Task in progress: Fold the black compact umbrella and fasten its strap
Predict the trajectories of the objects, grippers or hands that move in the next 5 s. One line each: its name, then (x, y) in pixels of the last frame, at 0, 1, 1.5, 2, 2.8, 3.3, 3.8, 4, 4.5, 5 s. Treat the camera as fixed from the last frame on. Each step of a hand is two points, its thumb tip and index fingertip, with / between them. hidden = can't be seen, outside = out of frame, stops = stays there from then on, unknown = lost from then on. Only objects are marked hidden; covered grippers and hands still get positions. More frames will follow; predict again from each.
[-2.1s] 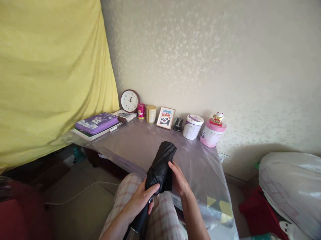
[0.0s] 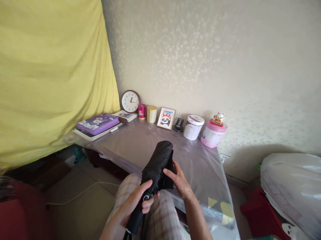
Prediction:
black compact umbrella: (155, 175) (162, 179) (157, 177) (157, 173) (154, 173) (155, 174) (157, 175) (158, 177) (162, 178) (162, 177)
left hand: (153, 180)/(156, 195) (156, 185)/(160, 203) (153, 183)/(156, 199) (149, 177)/(158, 194) (146, 177)/(155, 191) (145, 177)/(155, 193) (144, 178)/(156, 193) (148, 176)/(158, 195) (152, 175)/(152, 195) (151, 176)/(153, 200)

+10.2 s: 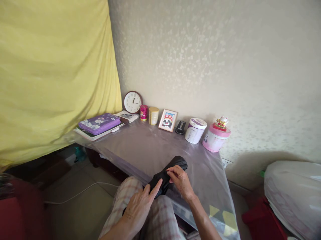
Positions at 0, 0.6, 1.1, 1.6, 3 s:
left hand: (142, 197)/(160, 181) (146, 198)/(157, 181) (150, 200)/(154, 174) (152, 199)/(158, 173) (150, 193)/(155, 173)
right hand: (169, 171)/(166, 173) (167, 167)/(164, 169) (169, 164)/(167, 167) (172, 170)/(168, 168) (176, 173)/(174, 176)

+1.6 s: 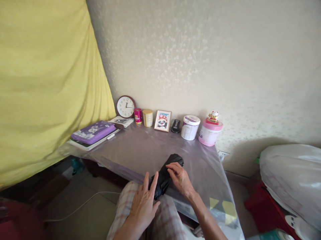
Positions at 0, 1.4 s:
right hand: (169, 169)/(166, 167) (173, 171)/(172, 174)

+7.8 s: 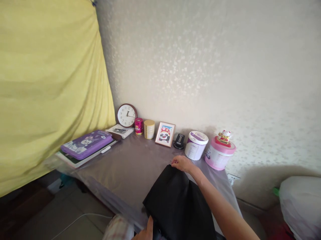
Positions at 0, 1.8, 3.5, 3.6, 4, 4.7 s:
right hand: (173, 166)/(171, 166) (166, 160)/(171, 162) (174, 168)/(175, 169) (174, 167)/(175, 169) (174, 171)/(171, 170) (167, 214)/(159, 210)

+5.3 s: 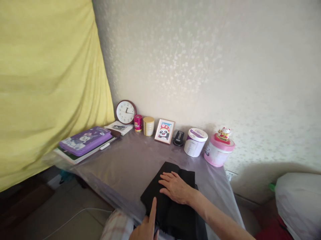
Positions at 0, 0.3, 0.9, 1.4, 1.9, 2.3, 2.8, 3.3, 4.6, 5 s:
left hand: (152, 232)/(155, 200) (152, 232)/(153, 200) (153, 230)/(150, 201) (154, 227)/(150, 198) (153, 231)/(149, 206) (152, 235)/(152, 200) (152, 230)/(152, 200) (152, 230)/(151, 202) stops
right hand: (160, 191)/(158, 185) (163, 173)/(162, 173) (198, 189)/(187, 181) (176, 172)/(170, 171) (159, 175)/(156, 175) (158, 174)/(156, 175) (158, 199)/(154, 197) (154, 189)/(154, 191) (164, 165)/(165, 166) (198, 165)/(194, 162)

